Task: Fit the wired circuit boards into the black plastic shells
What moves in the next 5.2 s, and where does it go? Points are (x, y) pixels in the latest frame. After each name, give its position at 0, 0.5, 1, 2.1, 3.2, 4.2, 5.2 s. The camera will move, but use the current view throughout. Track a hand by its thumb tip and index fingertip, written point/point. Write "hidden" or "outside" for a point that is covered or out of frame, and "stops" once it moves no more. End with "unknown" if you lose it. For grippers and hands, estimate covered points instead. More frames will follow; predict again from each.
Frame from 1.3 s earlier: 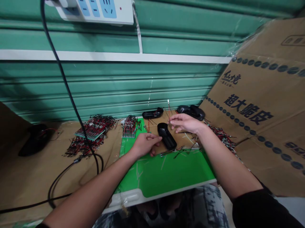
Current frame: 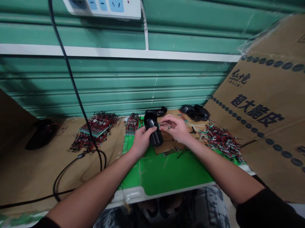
black plastic shell: (153, 129) (155, 132) (155, 132) (155, 132) (155, 132) (156, 134) (147, 127)
small circuit board with red and black wires: (160, 126) (159, 128) (158, 129) (158, 129) (158, 130) (158, 130) (151, 129)
left hand: (157, 127)/(156, 130) (159, 128)/(158, 131) (160, 128)/(158, 131) (159, 127)/(157, 132) (160, 127)/(157, 132) (161, 129)/(158, 133) (149, 123)/(148, 126)
right hand: (159, 129)/(160, 123) (159, 129)/(158, 126) (159, 131)/(158, 127) (158, 129)/(155, 127) (158, 131)/(159, 132) (158, 129)/(159, 132) (158, 136)/(158, 135)

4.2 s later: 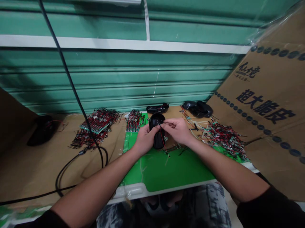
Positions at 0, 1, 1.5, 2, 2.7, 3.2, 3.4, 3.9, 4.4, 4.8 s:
black plastic shell: (158, 131) (148, 124) (156, 129) (162, 136) (162, 135) (159, 129) (165, 105) (159, 104) (158, 106) (158, 106)
small circuit board with red and black wires: (160, 127) (152, 126) (160, 122) (163, 126) (163, 127) (160, 124) (168, 105) hidden hidden hidden
small circuit board with red and black wires: hidden hidden hidden hidden hidden hidden hidden (158, 122) (163, 131) (158, 129)
left hand: (163, 125)/(160, 130) (151, 120)/(150, 122) (162, 129)/(159, 127) (166, 135)/(165, 133) (162, 128)/(159, 134) unknown
right hand: (159, 126)/(161, 129) (160, 133)/(160, 132) (167, 118)/(168, 119) (162, 123)/(163, 125) (166, 123)/(164, 122) (167, 126)/(164, 122) (169, 113)/(170, 110) (166, 109)/(166, 105) (169, 109)/(166, 101) (168, 125)/(167, 125)

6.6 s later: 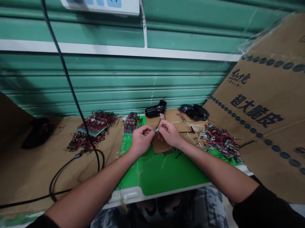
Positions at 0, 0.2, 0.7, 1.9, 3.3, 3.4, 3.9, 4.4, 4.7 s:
black plastic shell: (193, 114) (193, 114) (193, 114) (193, 114) (164, 127) (159, 131) (144, 129) (146, 131) (146, 131)
small circuit board with red and black wires: (157, 130) (157, 128) (159, 130) (173, 119) (170, 102) (162, 105) (160, 116) (156, 129) (156, 131)
small circuit board with red and black wires: (155, 130) (155, 130) (149, 123) (159, 140) hidden hidden hidden hidden hidden
left hand: (154, 132)/(155, 133) (154, 131)/(155, 133) (149, 124)/(149, 125) (156, 141)/(153, 144) (167, 142)/(157, 118) (162, 136)/(157, 120) (155, 127)/(149, 127) (157, 126)/(151, 122) (156, 126)/(152, 123)
right hand: (157, 129)/(159, 130) (158, 128)/(160, 130) (164, 139)/(166, 140) (172, 116)/(168, 117) (168, 127)/(171, 100) (162, 132)/(164, 104) (163, 120)/(161, 116) (155, 133)/(158, 127) (156, 135)/(157, 130)

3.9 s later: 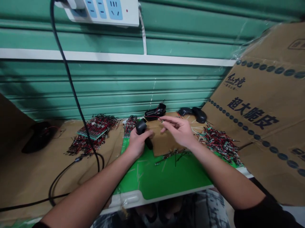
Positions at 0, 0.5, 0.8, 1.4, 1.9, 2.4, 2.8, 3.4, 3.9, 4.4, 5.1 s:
black plastic shell: (144, 132) (146, 134) (146, 134) (145, 134) (144, 134) (145, 136) (145, 136) (148, 137) (146, 135) stops
small circuit board with red and black wires: (160, 120) (156, 132) (156, 134) (155, 135) (154, 134) (155, 132) (156, 131) (155, 130) (154, 129) (157, 133) (156, 131)
right hand: (162, 123)/(160, 119) (155, 136)/(157, 131) (156, 138)/(157, 133) (157, 140)/(154, 135) (156, 138)/(153, 134) (154, 136)/(154, 132) (154, 134)/(156, 130) (155, 132)/(155, 132) (158, 130)/(156, 129) (158, 131)/(157, 132) (156, 133)/(155, 129)

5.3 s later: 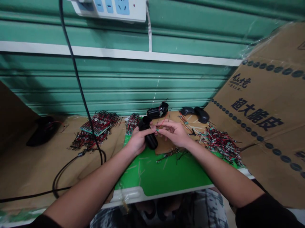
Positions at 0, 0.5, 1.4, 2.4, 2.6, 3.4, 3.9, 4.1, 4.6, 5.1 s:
black plastic shell: (149, 132) (150, 135) (151, 135) (154, 134) (153, 134) (154, 134) stops
left hand: (158, 129)/(154, 123) (159, 131)/(156, 126) (153, 130)/(155, 128) (157, 131)/(157, 130) stops
right hand: (159, 131)/(155, 126) (158, 133)/(155, 129) (158, 131)/(156, 126) (157, 133)/(156, 129) (157, 133)/(156, 129) (158, 134)/(155, 129) (158, 129)/(157, 128) (158, 130)/(159, 130) stops

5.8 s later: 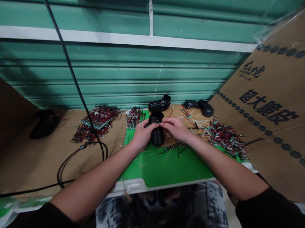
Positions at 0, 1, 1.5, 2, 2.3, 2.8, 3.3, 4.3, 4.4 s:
black plastic shell: (157, 128) (151, 126) (154, 128) (156, 131) (152, 129) (151, 129) (155, 131) (159, 139) (158, 139)
left hand: (160, 124)/(158, 123) (154, 122)/(152, 121) (158, 125)/(155, 123) (163, 128)/(160, 124) (156, 119)/(157, 125) (156, 124)/(158, 125) (161, 133)/(158, 126) (162, 129)/(163, 125) (162, 129)/(163, 125)
right hand: (158, 125)/(158, 126) (165, 132)/(179, 133) (165, 122)/(164, 121) (165, 122)/(165, 118) (164, 132)/(165, 119) (168, 126)/(165, 120) (166, 120)/(168, 118) (162, 122)/(161, 122) (164, 122)/(162, 121)

